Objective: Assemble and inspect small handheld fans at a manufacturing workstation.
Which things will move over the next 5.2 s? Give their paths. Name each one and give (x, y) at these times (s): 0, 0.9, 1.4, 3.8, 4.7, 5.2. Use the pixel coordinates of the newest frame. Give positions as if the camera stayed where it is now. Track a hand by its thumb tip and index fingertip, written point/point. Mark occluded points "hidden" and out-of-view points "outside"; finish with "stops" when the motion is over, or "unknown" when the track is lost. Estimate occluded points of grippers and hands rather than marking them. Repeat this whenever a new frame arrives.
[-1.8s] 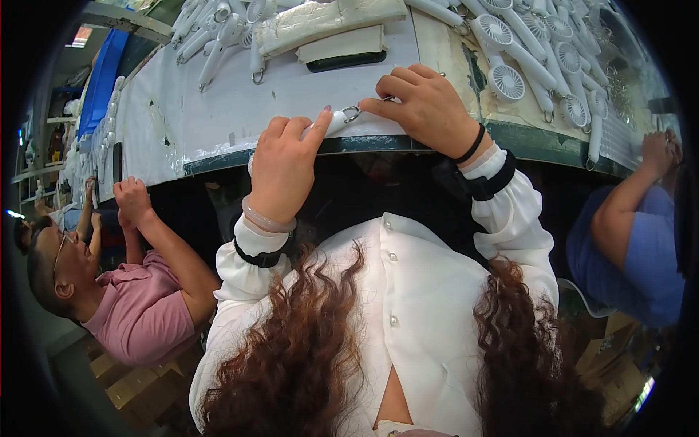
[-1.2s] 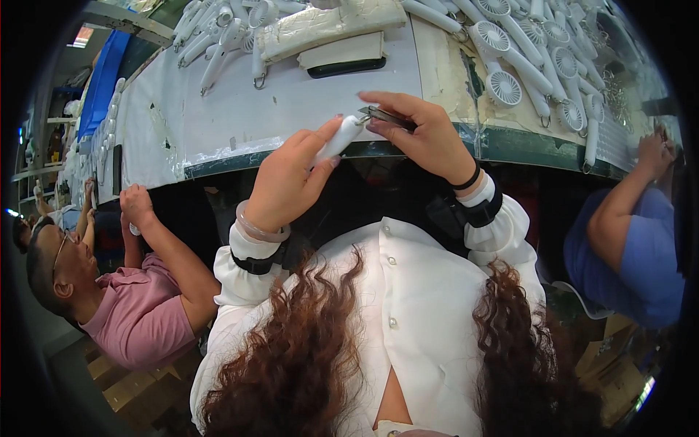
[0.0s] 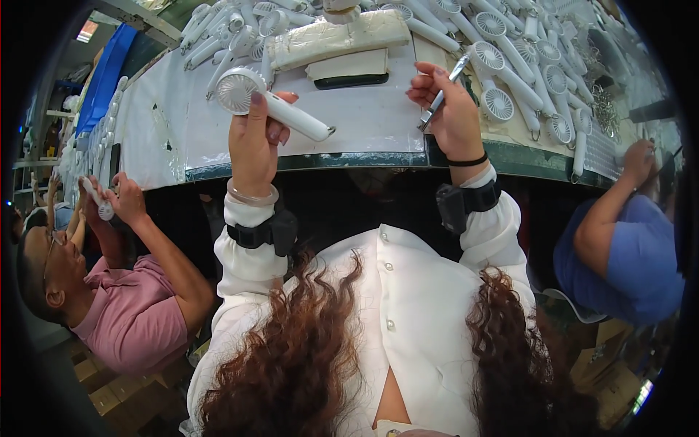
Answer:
white handheld fan: (273, 106) (302, 86) (331, 94) (334, 89) (330, 112) (333, 81)
metal utility knife: (442, 94) (404, 128) (425, 112) (418, 86) stops
left hand: (252, 92)/(272, 92) (293, 71)/(306, 74) (334, 84)/(335, 80) (348, 106)/(338, 93) (360, 123)/(344, 112) (356, 97)/(337, 90)
right hand: (432, 71)/(412, 66) (385, 129)/(378, 144) (408, 107)/(394, 118) (405, 88)/(394, 94) stops

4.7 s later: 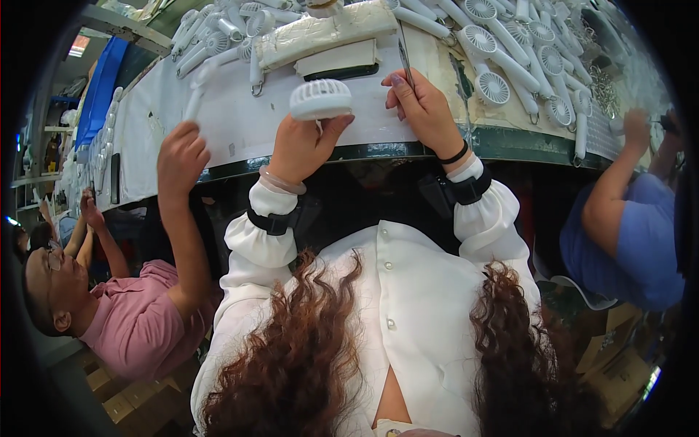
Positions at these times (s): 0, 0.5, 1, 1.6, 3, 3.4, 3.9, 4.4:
white handheld fan: (321, 107) (322, 76) (319, 92) (309, 148) (319, 156) stops
metal utility knife: (407, 72) (408, 73) (409, 73) (389, 85) (379, 110) (381, 119) (360, 126) (353, 129)
left hand: (351, 117)/(335, 107) (346, 91)/(327, 85) (339, 110)/(333, 99) (345, 140)/(332, 117) (331, 156)/(317, 126) (328, 152)/(317, 122) (324, 157)/(315, 125) (323, 158)/(316, 126)
right hand: (394, 80)/(384, 85) (394, 79)/(384, 85) (394, 80)/(385, 86) (377, 91)/(367, 97) (389, 109)/(376, 103) (388, 119)/(372, 114) (380, 139)/(363, 117) (378, 147)/(356, 123)

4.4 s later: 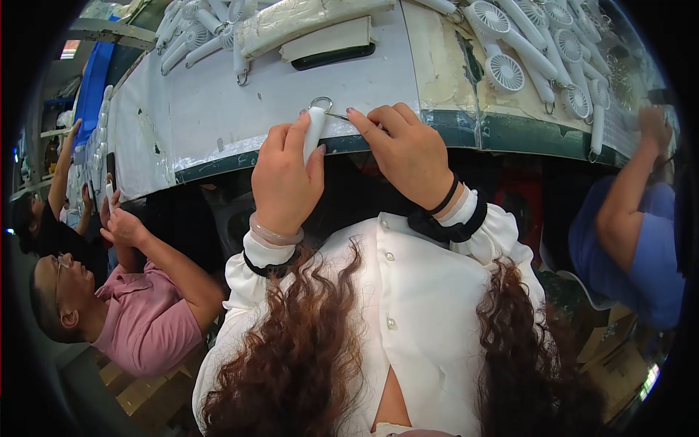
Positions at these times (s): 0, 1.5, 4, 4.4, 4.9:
metal utility knife: (347, 118) (345, 117) (346, 117) (343, 117) (380, 87)
right hand: (376, 136)/(350, 112) (380, 139)/(349, 112) (379, 136)/(348, 112) (373, 141)/(347, 115) (385, 108)/(376, 78)

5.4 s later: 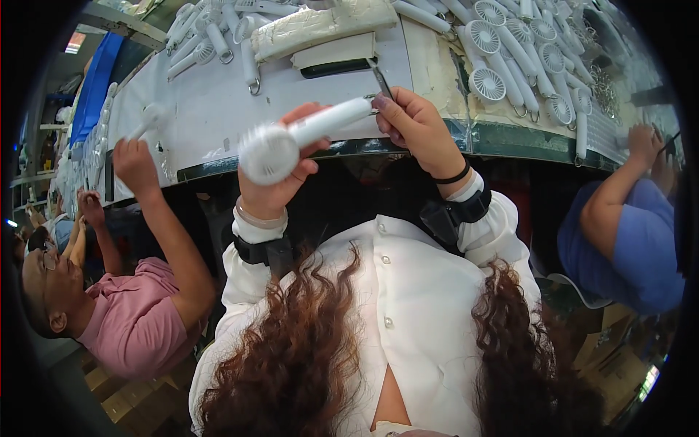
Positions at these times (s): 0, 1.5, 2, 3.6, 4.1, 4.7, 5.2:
white handheld fan: (306, 131) (324, 89) (323, 83) (329, 96) (322, 72) (324, 74) (326, 89)
metal utility knife: (384, 87) (402, 74) stops
left hand: (278, 129)/(319, 105) (343, 104)/(342, 99) (344, 101)/(337, 98) (353, 115)/(345, 101) (348, 87)/(326, 83) (351, 96)/(331, 84) (355, 108)/(334, 95)
right hand: (374, 106)/(366, 111) (394, 84)/(390, 66) (391, 87)/(389, 67) stops

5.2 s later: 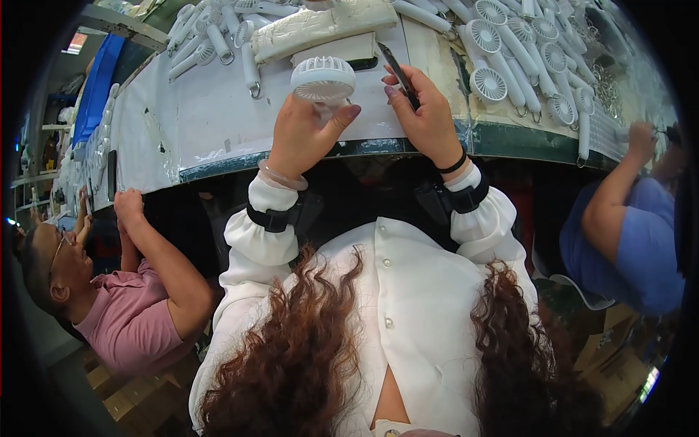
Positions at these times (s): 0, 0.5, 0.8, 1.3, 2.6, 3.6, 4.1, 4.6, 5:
white handheld fan: (325, 90) (328, 73) (328, 60) (321, 66) (315, 76) (317, 79) (319, 81) (324, 85) (325, 86)
left hand: (355, 109)/(334, 96) (370, 73)/(354, 74) (363, 53)/(352, 56) (358, 56)/(348, 62) (349, 82)/(342, 78) (347, 82)/(350, 81) (352, 86)/(350, 79) (360, 97)/(349, 82) (354, 120)/(302, 67)

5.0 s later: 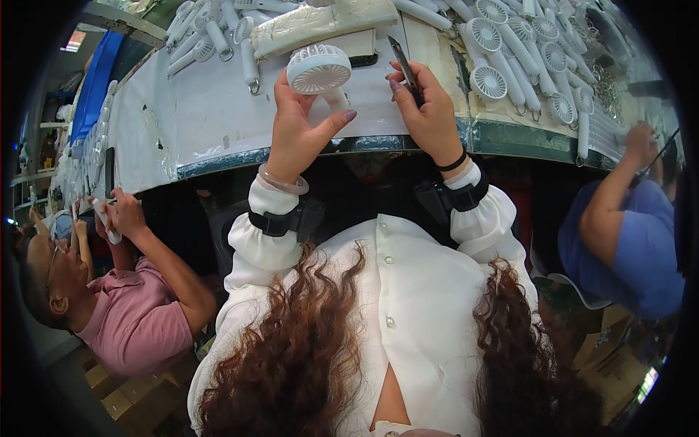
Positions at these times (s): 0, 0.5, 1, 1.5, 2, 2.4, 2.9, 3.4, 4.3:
white handheld fan: (325, 83) (324, 89) (319, 68) (140, 101) (133, 110) (93, 125) stops
metal utility knife: (407, 74) (407, 74) (405, 72) (411, 81) (407, 81) (407, 81) (401, 84) (405, 86) (404, 90)
white handheld fan: (249, 61) (249, 61) (249, 61) (249, 61) (249, 61) (249, 61) (248, 51) (161, 98) (161, 69)
left hand: (353, 117)/(302, 64) (353, 124)/(312, 72) (343, 115)/(334, 87) (204, 105)/(212, 95) (159, 113)/(157, 114) (190, 77)/(188, 70) (266, 66)/(241, 56) (172, 104)/(180, 97) (170, 89)/(180, 73)

